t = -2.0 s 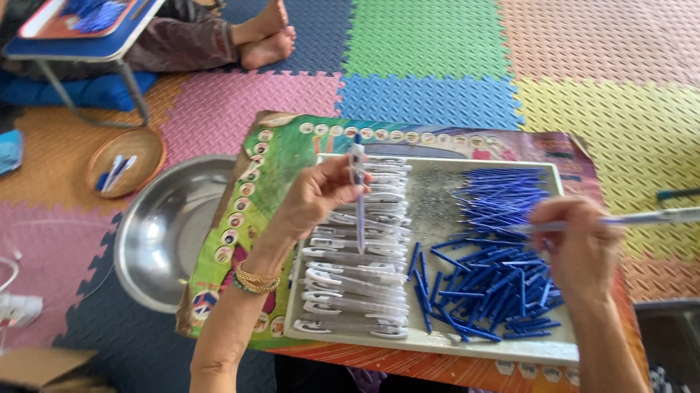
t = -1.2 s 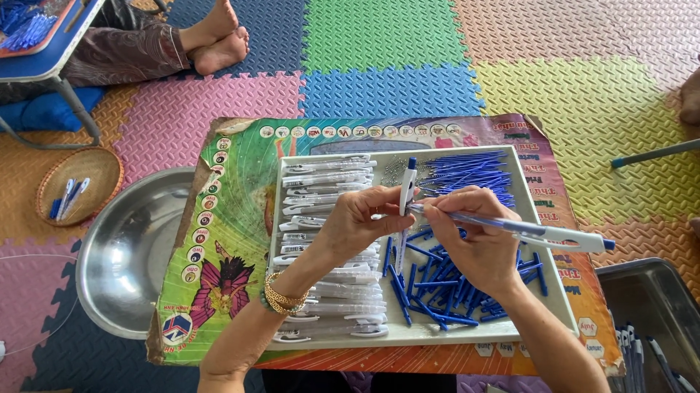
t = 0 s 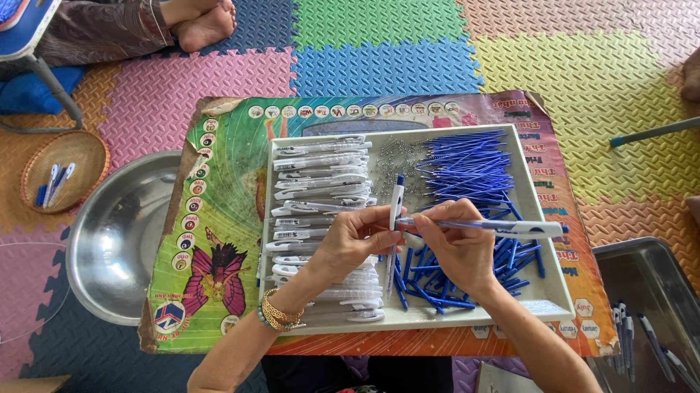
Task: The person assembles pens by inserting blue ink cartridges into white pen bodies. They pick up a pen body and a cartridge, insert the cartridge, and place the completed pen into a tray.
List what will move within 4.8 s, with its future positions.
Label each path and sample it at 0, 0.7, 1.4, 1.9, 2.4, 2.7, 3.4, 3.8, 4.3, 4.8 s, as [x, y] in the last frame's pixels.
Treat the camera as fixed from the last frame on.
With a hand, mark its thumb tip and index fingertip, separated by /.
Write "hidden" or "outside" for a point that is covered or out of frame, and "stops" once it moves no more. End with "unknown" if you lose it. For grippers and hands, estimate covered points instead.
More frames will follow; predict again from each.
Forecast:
white pen with blue push button: [481, 226] [486, 247] [476, 260] [443, 312] [458, 220] [527, 168] [464, 212] [479, 198] [487, 195] [496, 183]
white pen with translucent barrel: [394, 231] [393, 247] [390, 251] [387, 254] [385, 273] [380, 301] [406, 232] [372, 201] [367, 196] [358, 210]
blue plunger tube: [400, 180] [399, 196] [394, 200] [397, 200] [434, 200] [457, 200] hidden hidden hidden hidden
thin blue ink cartridge: hidden hidden hidden hidden hidden hidden hidden [428, 210] [429, 201] [464, 186]
left hand: [405, 238]/[408, 210] [400, 252]/[404, 226] [400, 254]/[401, 230] [397, 253]/[397, 232] [395, 279]/[408, 248] [391, 304]/[415, 249] [421, 217]/[422, 225] [383, 197]/[388, 198] [377, 206]/[383, 195] [370, 215]/[374, 211]
right hand: [415, 219]/[423, 216] [414, 235]/[422, 234] [407, 243]/[417, 241] [397, 257]/[400, 259] [423, 222]/[409, 227] [492, 171]/[475, 194] [441, 211]/[414, 215] [449, 217]/[438, 218] [465, 207]/[459, 204] [486, 185]/[484, 182]

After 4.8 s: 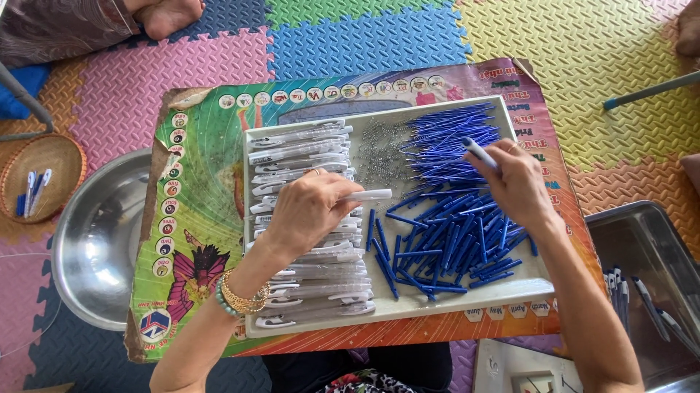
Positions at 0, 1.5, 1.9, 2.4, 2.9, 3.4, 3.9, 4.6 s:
white pen with blue push button: [485, 158] [383, 190] [380, 192] [396, 191] [416, 182] [425, 190] [464, 220] [464, 227]
white pen with translucent barrel: hidden hidden hidden hidden [255, 270] [252, 318] [236, 311] [217, 303]
left hand: [354, 202]/[358, 198] [235, 181]/[243, 160] [242, 191]/[238, 165] [240, 209]/[245, 174] [242, 188]/[253, 170] [230, 256]/[224, 218] [251, 317]/[254, 298] [193, 336]/[201, 322]
right hand: [474, 161]/[472, 158] [358, 211]/[367, 171] [351, 216]/[357, 176] [368, 200]/[370, 167] [385, 190]/[385, 161] [392, 194]/[393, 163] [431, 221]/[428, 195] [426, 245]/[412, 223]

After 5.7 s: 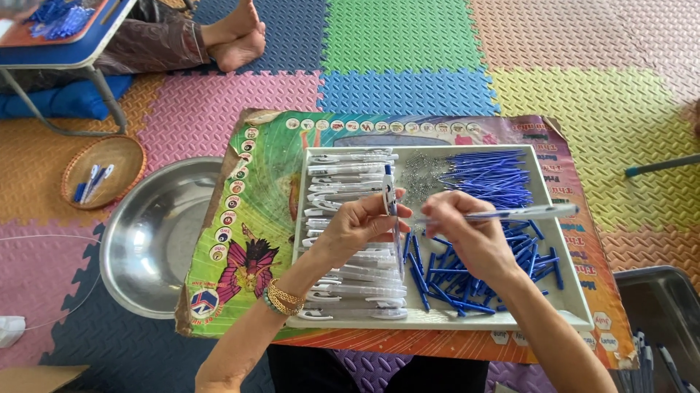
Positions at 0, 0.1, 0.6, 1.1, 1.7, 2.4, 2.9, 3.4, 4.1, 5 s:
white pen with blue push button: [498, 215] [486, 220] [480, 224] [455, 283] [447, 206] [520, 224] [526, 163] [497, 188] [565, 167] [548, 177]
white pen with translucent barrel: [394, 218] [396, 225] [399, 235] [396, 240] [392, 283] [381, 292] [373, 206] [367, 198] [346, 217] hidden
blue plunger tube: [388, 169] [392, 176] [398, 184] [401, 188] [421, 229] hidden hidden hidden hidden hidden
left hand: [397, 220]/[404, 190] [401, 227]/[408, 199] [403, 237]/[409, 206] [405, 239]/[408, 212] [404, 282]/[422, 238] [398, 284]/[426, 238] [388, 210]/[400, 199] [376, 189]/[384, 192] [351, 229]/[361, 212] [321, 204]/[318, 175]
right hand: [435, 207]/[432, 222] [419, 223]/[424, 214] [410, 224]/[417, 218] [402, 241]/[405, 243] [414, 215]/[417, 227] [500, 224]/[495, 208] [491, 171]/[478, 176] [476, 186]/[465, 188] [530, 180]/[520, 186] [526, 182]/[528, 174]

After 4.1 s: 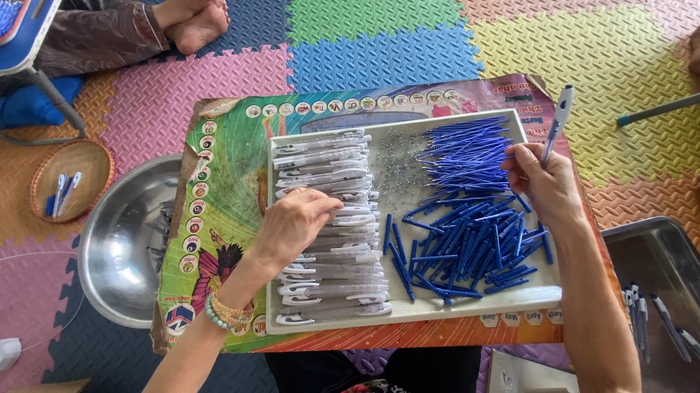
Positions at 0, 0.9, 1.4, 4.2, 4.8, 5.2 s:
white pen with blue push button: [555, 131] [537, 144] [358, 318] [322, 290] [199, 237] [214, 213]
bunch of white and blue pens: [651, 322] [651, 322] [651, 322] outside [281, 212] [250, 233]
left hand: [331, 222]/[339, 203] [290, 202]/[286, 168] [414, 317]/[415, 258] [291, 278]/[322, 275] [209, 220]/[224, 201] [222, 203]/[233, 193]
right hand: [517, 149]/[507, 156] [513, 153]/[515, 142] [388, 308]/[390, 291] outside [261, 222]/[268, 206] [225, 230]/[232, 196]

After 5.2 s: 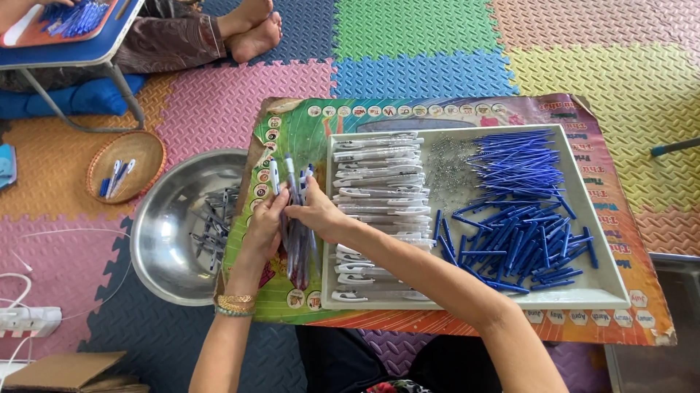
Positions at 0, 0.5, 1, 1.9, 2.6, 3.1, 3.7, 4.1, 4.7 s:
white pen with blue push button: [278, 196] [275, 183] [285, 221] [335, 207] [436, 210] [446, 225] [447, 232] [449, 236] [451, 270]
white pen with blue push button: hidden [311, 209] [437, 161] [474, 208] [549, 201] [533, 214] [528, 248] [563, 244] [516, 198]
blue plunger tube: hidden hidden hidden hidden [437, 164] [451, 180] [450, 184] [463, 189] [476, 227]
left hand: [287, 188]/[294, 183] [287, 180]/[288, 170] [304, 209]/[290, 184] [337, 206]/[338, 182] [438, 212]/[446, 192] [451, 230]/[456, 205] [454, 233]/[456, 216] [457, 240]/[462, 220] [453, 276]/[473, 234]
right hand: [286, 212]/[293, 185] [316, 199]/[315, 177] [414, 185]/[407, 185] [461, 209]/[459, 205] [524, 201]/[496, 201] [472, 216]/[479, 211] [460, 229]/[469, 227] [504, 211]/[494, 220] [479, 212]/[474, 229]

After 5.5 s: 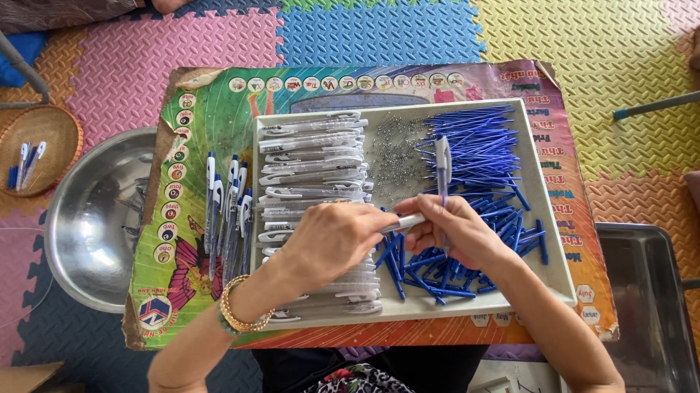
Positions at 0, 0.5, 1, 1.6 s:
white pen with blue push button: [377, 233] [359, 192] [301, 178] hidden
white pen with blue push button: [444, 191] [450, 183] [494, 153] [504, 145]
thin blue ink cartridge: hidden [413, 203] [429, 176] [443, 163]
left hand: [377, 233]/[394, 222] [358, 201]/[372, 203] [308, 188]/[324, 178] [360, 170]/[369, 173]
right hand: [424, 198]/[399, 210] [425, 196]/[411, 202] [464, 169]/[457, 175] [475, 160]/[467, 165]

